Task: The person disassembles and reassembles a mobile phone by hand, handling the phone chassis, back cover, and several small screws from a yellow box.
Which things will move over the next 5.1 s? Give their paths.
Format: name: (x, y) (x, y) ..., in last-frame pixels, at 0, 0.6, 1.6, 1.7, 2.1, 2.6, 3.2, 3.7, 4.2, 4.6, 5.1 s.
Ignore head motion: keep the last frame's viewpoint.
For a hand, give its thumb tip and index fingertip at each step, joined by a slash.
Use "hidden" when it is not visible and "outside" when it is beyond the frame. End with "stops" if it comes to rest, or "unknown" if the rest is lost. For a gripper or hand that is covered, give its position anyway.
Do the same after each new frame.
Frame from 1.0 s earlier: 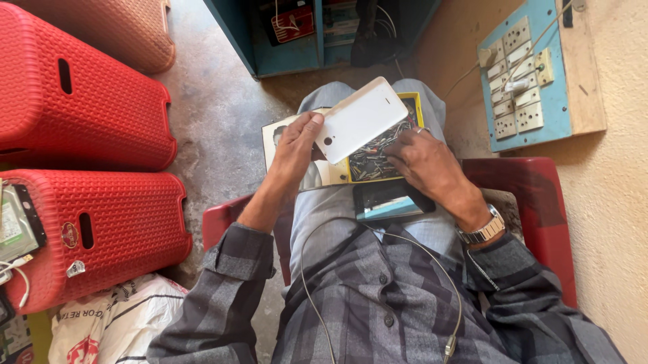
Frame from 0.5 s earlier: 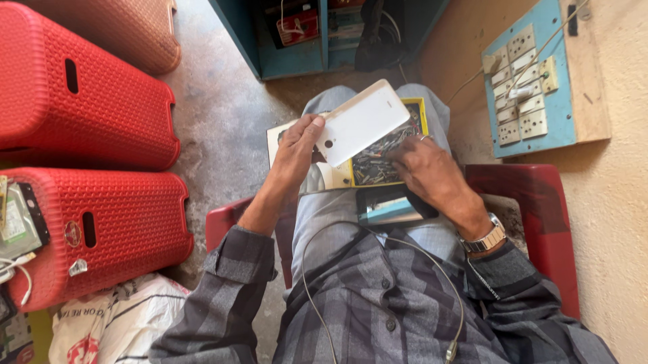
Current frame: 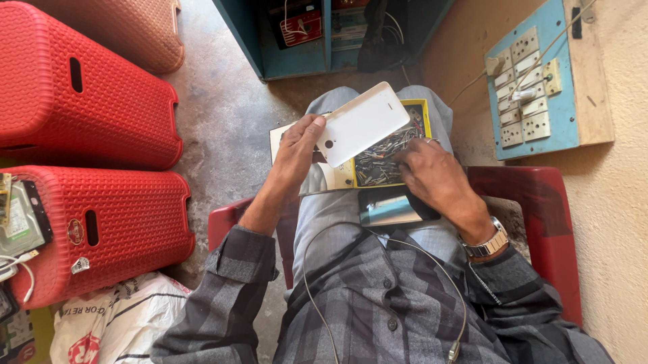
small metal screw: hidden hidden (402, 157) (399, 159) (401, 158) (402, 157) (414, 151) (413, 152) (416, 154) (410, 155) hidden
right hand: (400, 169)/(398, 159) (402, 166)/(399, 157) (405, 157)/(404, 152) (404, 159)/(398, 146) (409, 159)/(403, 142) (412, 157)/(405, 141) (423, 149)/(408, 145) (423, 151)/(413, 147) (427, 152)/(419, 148) (416, 154)/(412, 150) (401, 162)/(400, 153)

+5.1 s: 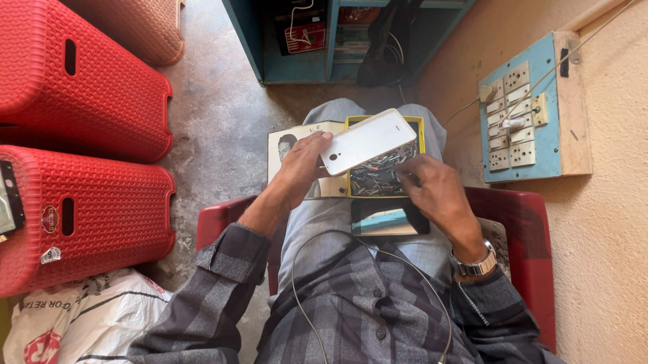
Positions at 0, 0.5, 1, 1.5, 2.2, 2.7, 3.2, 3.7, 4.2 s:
right hand: (400, 177)/(399, 168) (391, 175)/(395, 171) (392, 185)/(398, 172) (402, 179)/(400, 169) (394, 178)/(395, 170) (389, 176)/(394, 169) (407, 177)/(402, 178) (417, 173)/(414, 179) (419, 175)/(417, 177)

